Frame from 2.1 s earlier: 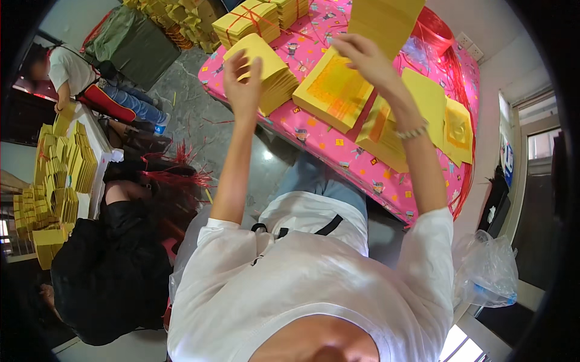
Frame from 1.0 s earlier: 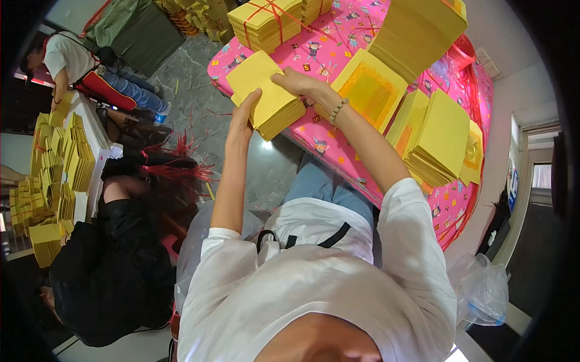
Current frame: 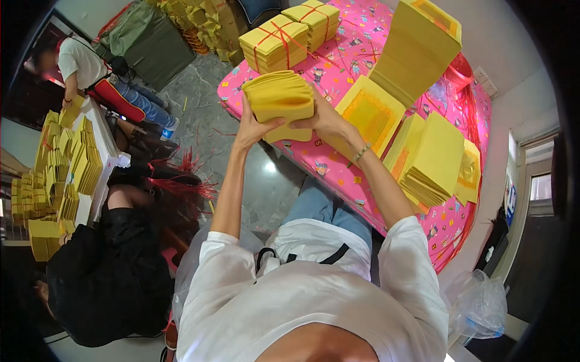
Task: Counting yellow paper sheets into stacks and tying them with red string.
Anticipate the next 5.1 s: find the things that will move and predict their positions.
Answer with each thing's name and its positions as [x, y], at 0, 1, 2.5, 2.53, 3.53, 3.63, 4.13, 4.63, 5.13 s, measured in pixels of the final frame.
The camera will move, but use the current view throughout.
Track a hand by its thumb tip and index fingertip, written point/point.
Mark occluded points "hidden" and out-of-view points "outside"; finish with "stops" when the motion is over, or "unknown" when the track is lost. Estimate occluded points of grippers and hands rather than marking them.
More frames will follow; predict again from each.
stack of folded yellow paper: [279, 104] [284, 110] [283, 104] [283, 103] [296, 104] [280, 102] [274, 105] [274, 105] [279, 100]
left hand: [285, 119]/[263, 86] [288, 128]/[272, 94] [290, 122]/[282, 94] [290, 123]/[284, 95] [310, 124]/[294, 95] [290, 112]/[264, 89] [292, 119]/[266, 100] stops
right hand: [291, 126]/[292, 83] [293, 134]/[305, 77] [295, 134]/[312, 77] [298, 137]/[315, 78] [345, 156]/[369, 88] [326, 146]/[348, 84] [286, 139]/[282, 89] [289, 142]/[286, 92] [288, 151]/[271, 108]

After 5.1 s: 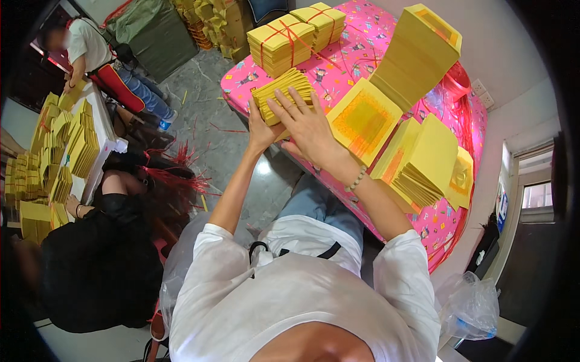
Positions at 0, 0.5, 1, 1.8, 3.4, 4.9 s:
stack of folded yellow paper: [281, 95] [280, 100] [314, 107] [364, 161] [432, 142] [431, 151]
left hand: [292, 119]/[267, 95] [290, 110]/[265, 89] [296, 111]/[294, 93] [298, 72]/[330, 62] [438, 126]/[430, 130] [432, 167]/[426, 117]
right hand: [287, 145]/[273, 101] [297, 130]/[313, 77] [337, 141]/[345, 112] [401, 152]/[397, 132] [450, 143]/[444, 137] [457, 126]/[456, 129]

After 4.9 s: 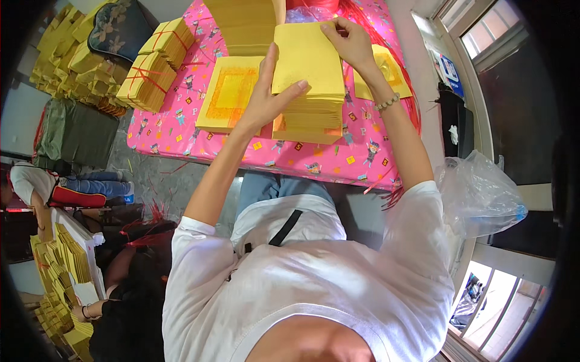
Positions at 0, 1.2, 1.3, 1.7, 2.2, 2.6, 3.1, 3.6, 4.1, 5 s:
stack of folded yellow paper: [308, 71] [316, 78] [318, 79] [302, 73] [312, 74] [318, 73] [325, 76] [317, 72] [325, 69] [320, 71]
left hand: [307, 86]/[274, 47] [313, 95]/[292, 52] [312, 93]/[292, 51] [255, 57]/[274, 50] [271, 57]/[292, 61] [274, 60]/[292, 63] [281, 62]/[294, 63] [267, 47]/[294, 49] [278, 47]/[301, 51] [266, 68]/[271, 61]
right hand: [323, 28]/[328, 32] [333, 64]/[339, 44] [334, 63]/[341, 42] [348, 49]/[354, 37] [345, 76]/[334, 73] [349, 80]/[339, 75] [341, 91]/[337, 81] [361, 62]/[357, 49] [355, 66]/[352, 49] [416, 98]/[419, 95]

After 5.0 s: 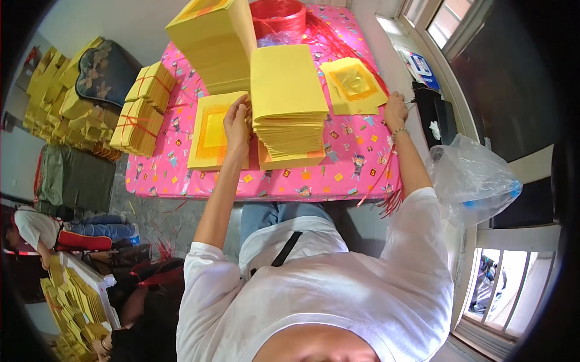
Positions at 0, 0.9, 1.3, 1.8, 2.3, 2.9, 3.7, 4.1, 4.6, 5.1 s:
stack of folded yellow paper: [288, 98] [288, 98] [288, 98] [288, 98] [288, 98] [288, 98] [287, 105] [283, 104] [272, 102] [266, 108]
length of red string: hidden [313, 27] [322, 10] [326, 31] [272, 62] [285, 87] [286, 87] [281, 88] [270, 94] [265, 112]
left hand: [241, 104]/[245, 96] [288, 6]/[313, 9] outside outside [203, 58]/[213, 49] [234, 105]/[243, 105] [258, 112]/[261, 119] [256, 110]/[263, 114] [254, 108]/[267, 108] [250, 104]/[264, 101]
right hand: [392, 99]/[395, 97] [313, 4]/outside [359, 29]/[362, 24] [332, 8]/[316, 11] [332, 59]/[322, 64] [330, 95]/[325, 103] [319, 102]/[312, 107] [315, 103]/[306, 108] [312, 100]/[306, 104] [319, 99]/[310, 100]

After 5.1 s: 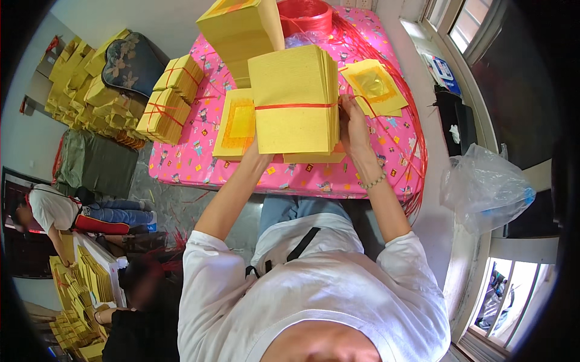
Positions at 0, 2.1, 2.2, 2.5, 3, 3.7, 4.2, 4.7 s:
stack of folded yellow paper: [294, 101] [318, 107] [318, 107] [318, 107] [318, 107] [320, 110] [319, 102] [322, 101]
length of red string: [293, 106] [266, 75] [266, 73] [301, 60] [303, 60] [324, 63] [309, 53] [313, 53]
left hand: [279, 98]/[292, 96] [273, 79]/[282, 70] [274, 78]/[282, 69] [297, 72]/[307, 68] [317, 72]/[322, 73] [321, 67]/[325, 67] [311, 54]/[313, 59] [316, 55]/[315, 60]
right hand: [345, 96]/[337, 97] [344, 73]/[340, 78] [343, 73]/[339, 77] [337, 67]/[333, 70] [311, 71]/[313, 63] [337, 133]/[355, 96] [341, 120]/[341, 90] [314, 142]/[363, 92]

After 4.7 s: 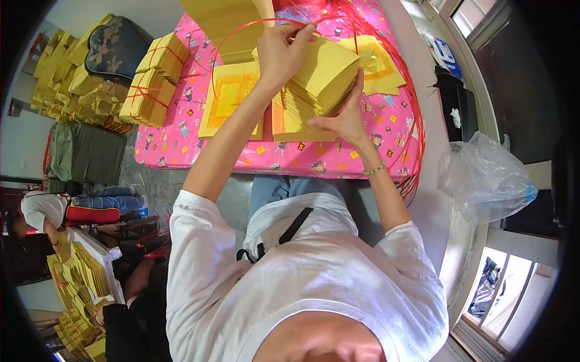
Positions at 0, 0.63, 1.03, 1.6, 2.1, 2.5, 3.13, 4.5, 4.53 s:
stack of folded yellow paper: [317, 77] [309, 75] stops
length of red string: [308, 25] [303, 17] [293, 28] [291, 37] [288, 38] [289, 38] [296, 34] stops
left hand: [311, 28]/[310, 33] [309, 20]/[305, 27] [304, 28]/[301, 35] [302, 29]/[300, 36] [299, 29]/[298, 34] [298, 29]/[298, 33] [304, 30]/[303, 39] stops
right hand: [308, 121]/[362, 69] [323, 110]/[358, 51] [327, 114]/[349, 52] [318, 131]/[346, 69] [318, 130]/[347, 69] [318, 127]/[347, 71] [323, 123]/[357, 64] [339, 71]/[353, 38] [342, 56]/[349, 35]

